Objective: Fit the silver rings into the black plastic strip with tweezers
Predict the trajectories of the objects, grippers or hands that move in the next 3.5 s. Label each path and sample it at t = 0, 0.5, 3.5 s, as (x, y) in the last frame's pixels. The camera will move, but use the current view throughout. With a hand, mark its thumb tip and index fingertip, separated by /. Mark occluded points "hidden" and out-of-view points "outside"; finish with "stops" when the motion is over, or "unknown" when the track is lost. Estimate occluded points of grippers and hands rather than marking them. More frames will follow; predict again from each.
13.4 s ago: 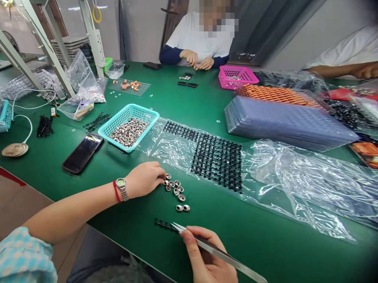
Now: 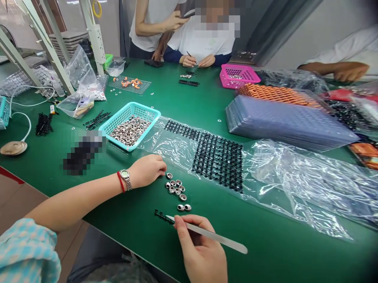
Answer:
metal tweezers: (207, 233) (199, 229) hidden
oval silver ring: (164, 173) hidden (171, 242)
left hand: (163, 171)/(164, 175) (157, 226)/(158, 231) (177, 256)/(179, 242)

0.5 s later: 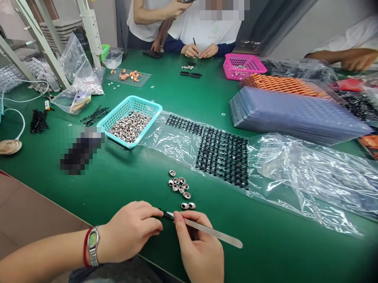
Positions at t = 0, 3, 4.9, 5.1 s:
black plastic strip: (169, 217) (180, 228) stops
oval silver ring: hidden (175, 244) (175, 247) (169, 236)
left hand: (160, 227)/(161, 231) (182, 259)/(183, 242) (183, 260)/(183, 246) (175, 250)/(183, 233)

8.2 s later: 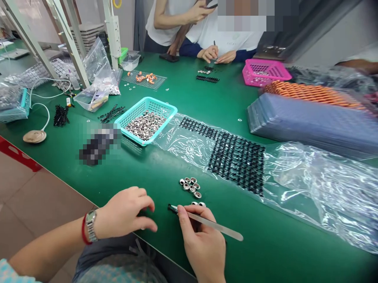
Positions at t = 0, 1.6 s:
left hand: (156, 222)/(149, 214) (169, 224)/(166, 224)

